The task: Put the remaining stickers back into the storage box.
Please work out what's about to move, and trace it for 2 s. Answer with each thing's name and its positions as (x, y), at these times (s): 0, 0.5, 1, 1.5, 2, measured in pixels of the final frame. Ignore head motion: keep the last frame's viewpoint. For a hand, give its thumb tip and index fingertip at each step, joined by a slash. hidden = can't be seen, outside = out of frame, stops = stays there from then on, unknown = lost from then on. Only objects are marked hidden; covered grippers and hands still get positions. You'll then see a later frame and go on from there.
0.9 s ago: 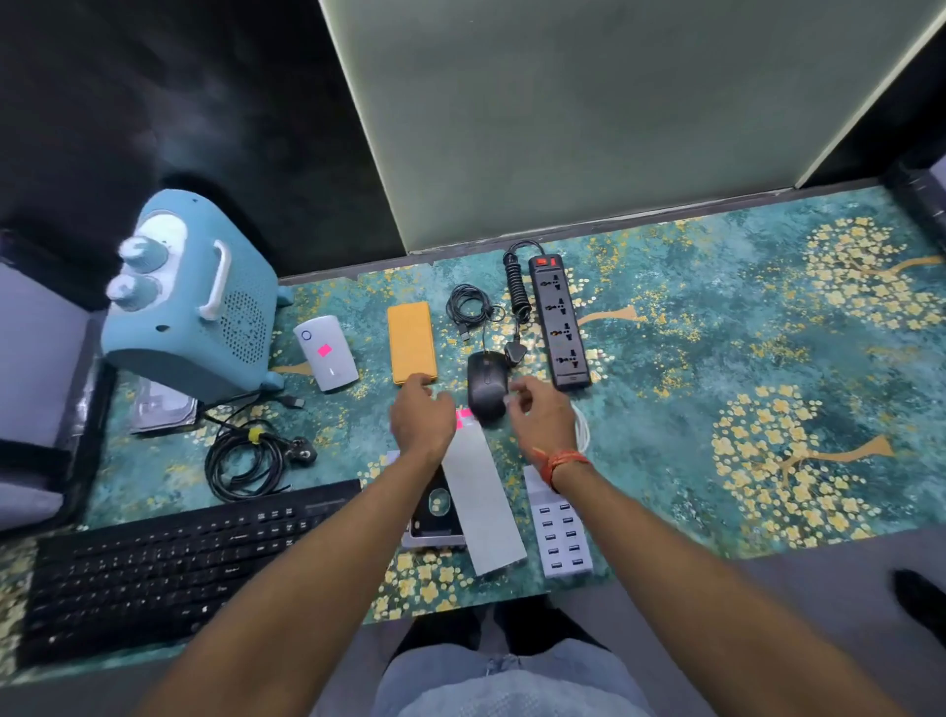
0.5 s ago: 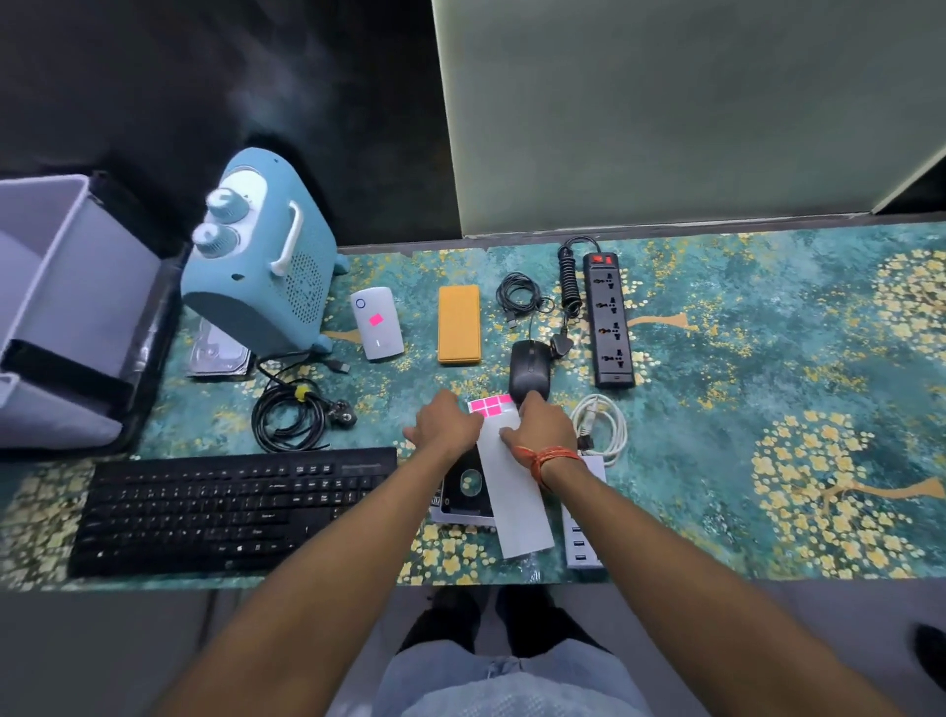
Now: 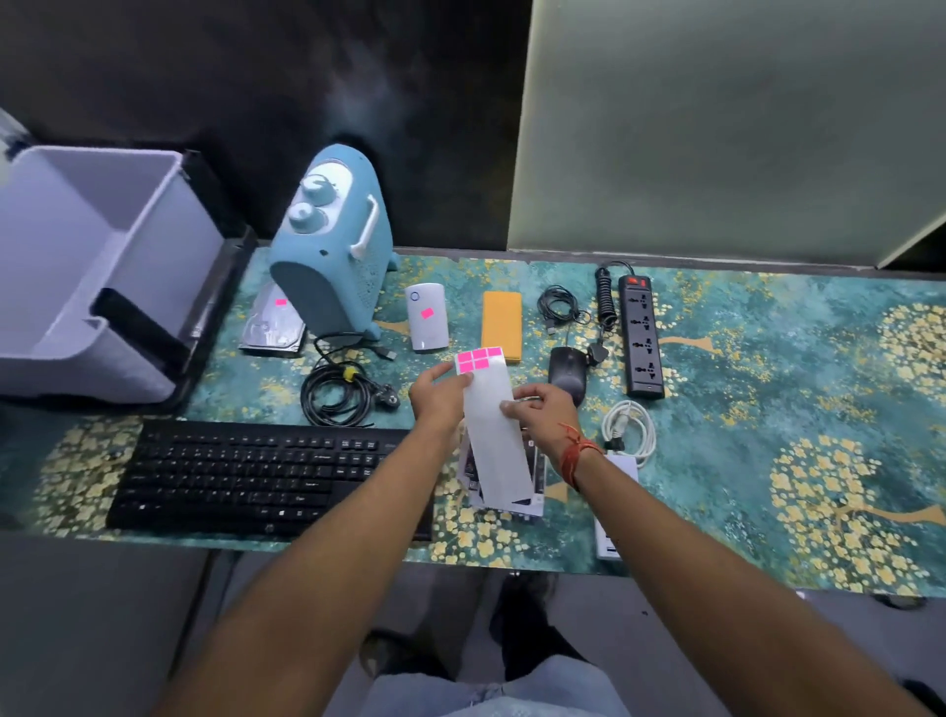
white sheet with pink stickers: (495, 426) (233, 427) outside outside (23, 289)
left hand: (466, 375)/(452, 364) (185, 370)/(197, 377) outside outside outside
right hand: (499, 403)/(511, 396) (265, 380)/(271, 379) (40, 287)/(61, 283) outside/(1, 229) (77, 274)/(95, 262)

